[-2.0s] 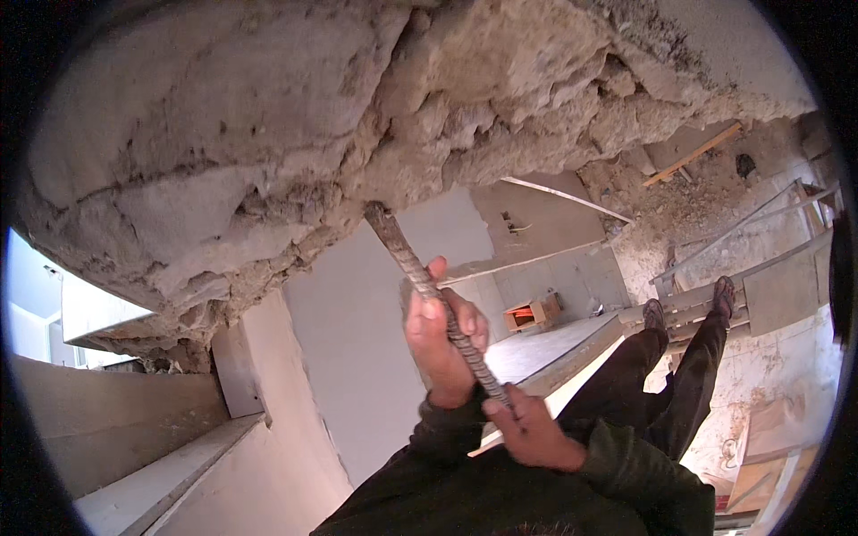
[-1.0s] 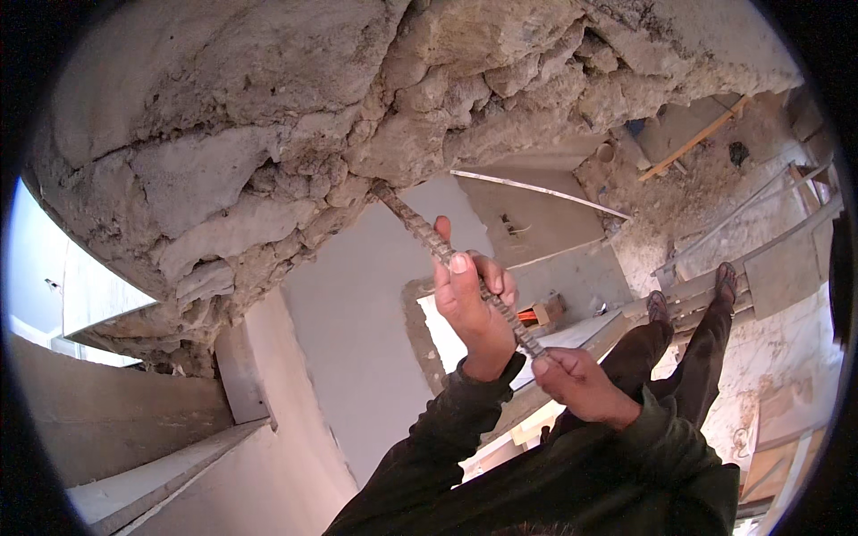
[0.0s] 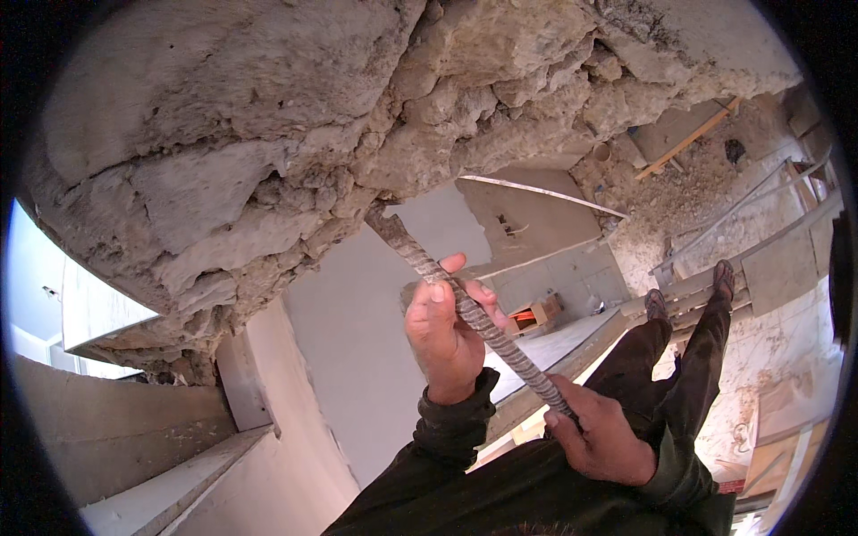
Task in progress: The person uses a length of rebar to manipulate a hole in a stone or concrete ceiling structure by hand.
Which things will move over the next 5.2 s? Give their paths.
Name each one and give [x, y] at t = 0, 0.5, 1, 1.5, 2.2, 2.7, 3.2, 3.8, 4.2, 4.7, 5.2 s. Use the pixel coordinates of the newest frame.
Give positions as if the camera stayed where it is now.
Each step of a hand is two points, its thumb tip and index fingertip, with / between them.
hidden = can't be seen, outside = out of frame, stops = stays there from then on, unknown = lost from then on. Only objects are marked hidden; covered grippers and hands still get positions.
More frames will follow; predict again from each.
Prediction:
ribbed steel rebar rod: [472, 315] [455, 315] [418, 281] [449, 284] [483, 268] [475, 274] [492, 253] [534, 297] [528, 282] [466, 274] [450, 288]
left hand: [427, 286]/[457, 256] [417, 280]/[446, 255] [409, 258]/[423, 238] [439, 251]/[444, 227] [455, 240]/[466, 214] [447, 248]/[464, 230] [464, 230]/[482, 225] [463, 277]/[490, 271] [445, 305]/[459, 299] [450, 364]/[459, 362] [485, 336]/[477, 318]
right hand: [556, 416]/[554, 374] [504, 422]/[502, 383] [434, 359]/[431, 345] [481, 355]/[479, 373] [541, 339]/[554, 348] [528, 344]/[541, 349] [554, 315]/[566, 321] [610, 324]/[639, 317] [541, 326]/[582, 284] [458, 309]/[469, 292] [441, 323]/[454, 298]

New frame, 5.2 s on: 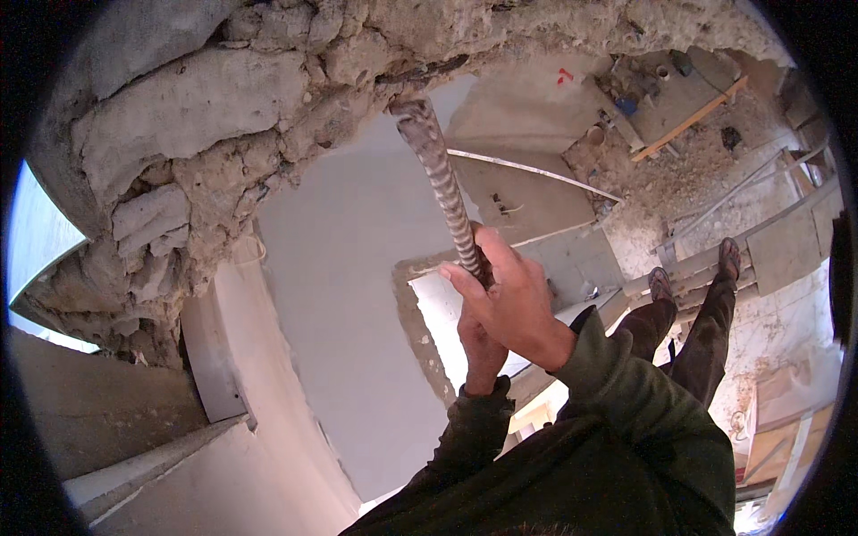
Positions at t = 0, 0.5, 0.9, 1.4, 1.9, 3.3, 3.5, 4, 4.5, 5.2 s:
ribbed steel rebar rod: [461, 234] [439, 226] [446, 223] [465, 217] [456, 204] [497, 197] [502, 195] [517, 183] [512, 201] [526, 174]
left hand: [501, 297]/[490, 277] [455, 293]/[463, 270] [476, 287]/[480, 260] [508, 278]/[512, 257] [505, 289]/[519, 288] [447, 147]/[487, 161] [450, 145]/[494, 158] [455, 140]/[511, 145] [496, 206]/[567, 218] [514, 185]/[586, 196]
right hand: [455, 271]/[470, 240] [443, 271]/[456, 207] [455, 258]/[461, 201] [476, 249]/[476, 196] [515, 304]/[509, 269] [568, 290]/[578, 308] [582, 289]/[595, 307] [606, 288]/[626, 311] [615, 287]/[624, 302] [645, 267]/[651, 287]

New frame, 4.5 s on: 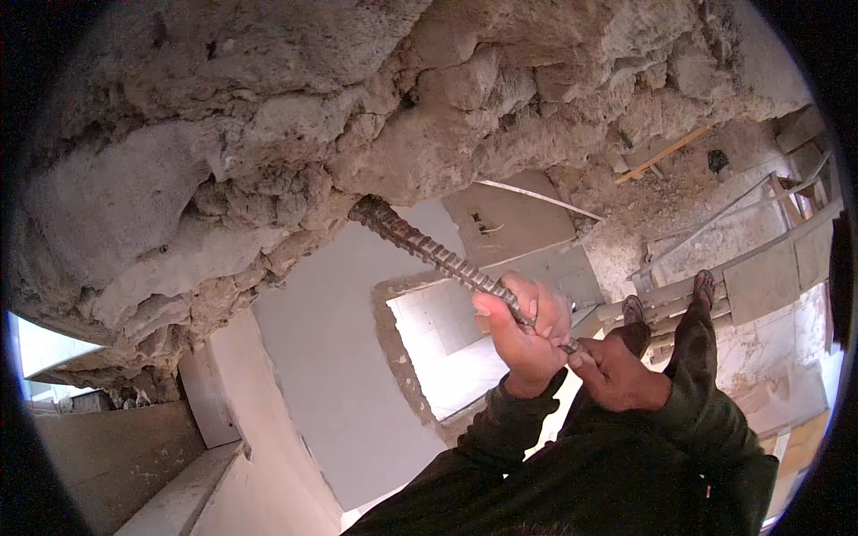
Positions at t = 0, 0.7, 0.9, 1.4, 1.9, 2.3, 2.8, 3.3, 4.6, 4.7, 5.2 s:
ribbed steel rebar rod: [480, 281] [494, 262] [506, 267] [491, 251] [487, 252] [476, 260] [496, 270] [521, 304] [609, 220] [595, 228] [573, 218]
left hand: [461, 301]/[526, 311] [478, 288]/[546, 297] [484, 286]/[553, 294] [469, 273]/[525, 281] [458, 270]/[514, 277] [473, 289]/[515, 277] [494, 285]/[519, 281] [562, 309]/[553, 292] [542, 316]/[536, 281] [543, 315]/[537, 278] [509, 295]/[520, 269]
right hand: [570, 357]/[580, 365] [597, 348]/[605, 358] [606, 348]/[617, 361] [567, 342]/[577, 349] [548, 323]/[560, 316] [548, 304]/[558, 290] [546, 314]/[551, 279] [582, 322]/[570, 285] [574, 284]/[570, 272] [568, 281]/[569, 273] [518, 263]/[524, 259]

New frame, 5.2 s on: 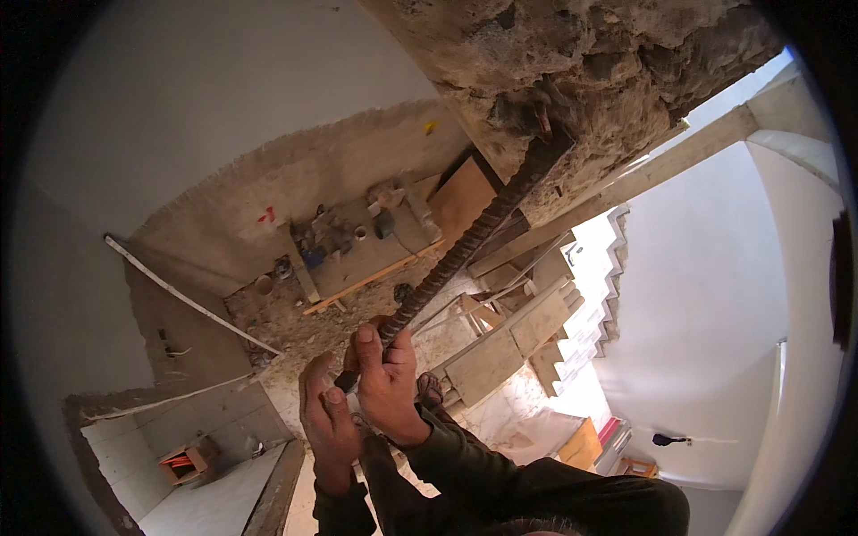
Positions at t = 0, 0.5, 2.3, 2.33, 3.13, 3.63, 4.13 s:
ribbed steel rebar rod: [442, 272] [408, 289] [335, 336] [330, 337] [335, 319] [421, 290] [403, 356]
left hand: [336, 387]/[328, 358] [289, 403]/[297, 366] [161, 438]/[198, 467] [157, 436]/[195, 466] [174, 410]/[198, 437] [308, 356]/[330, 372] [312, 411]/[331, 409]
right hand: [366, 332]/[363, 330] [302, 371]/[311, 348] [392, 252]/[407, 249] [391, 250]/[410, 248] [383, 250]/[404, 250] [430, 273]/[446, 265] [419, 345]/[422, 331]

